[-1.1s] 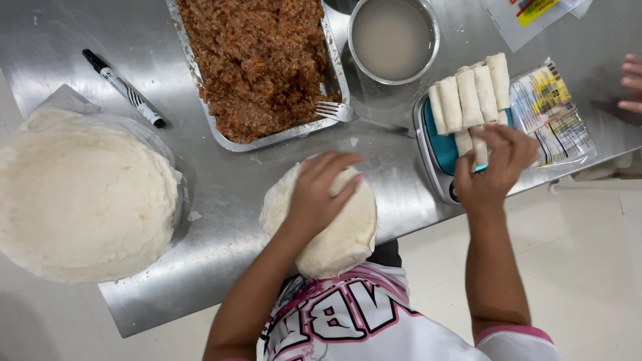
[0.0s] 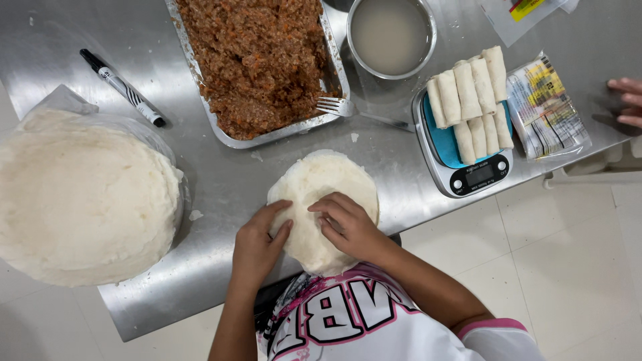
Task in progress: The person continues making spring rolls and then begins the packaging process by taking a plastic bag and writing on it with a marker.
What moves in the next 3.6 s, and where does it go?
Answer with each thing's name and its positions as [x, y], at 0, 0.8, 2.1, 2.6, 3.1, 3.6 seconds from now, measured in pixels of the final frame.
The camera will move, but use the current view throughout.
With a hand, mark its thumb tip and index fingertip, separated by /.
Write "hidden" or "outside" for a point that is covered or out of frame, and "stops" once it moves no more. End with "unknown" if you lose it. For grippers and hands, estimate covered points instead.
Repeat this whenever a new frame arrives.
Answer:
left hand: [289, 223]/[288, 202] [261, 229]/[262, 226] [261, 227]/[266, 225] stops
right hand: [320, 216]/[310, 207] [307, 211]/[298, 207] [305, 213]/[299, 213] stops

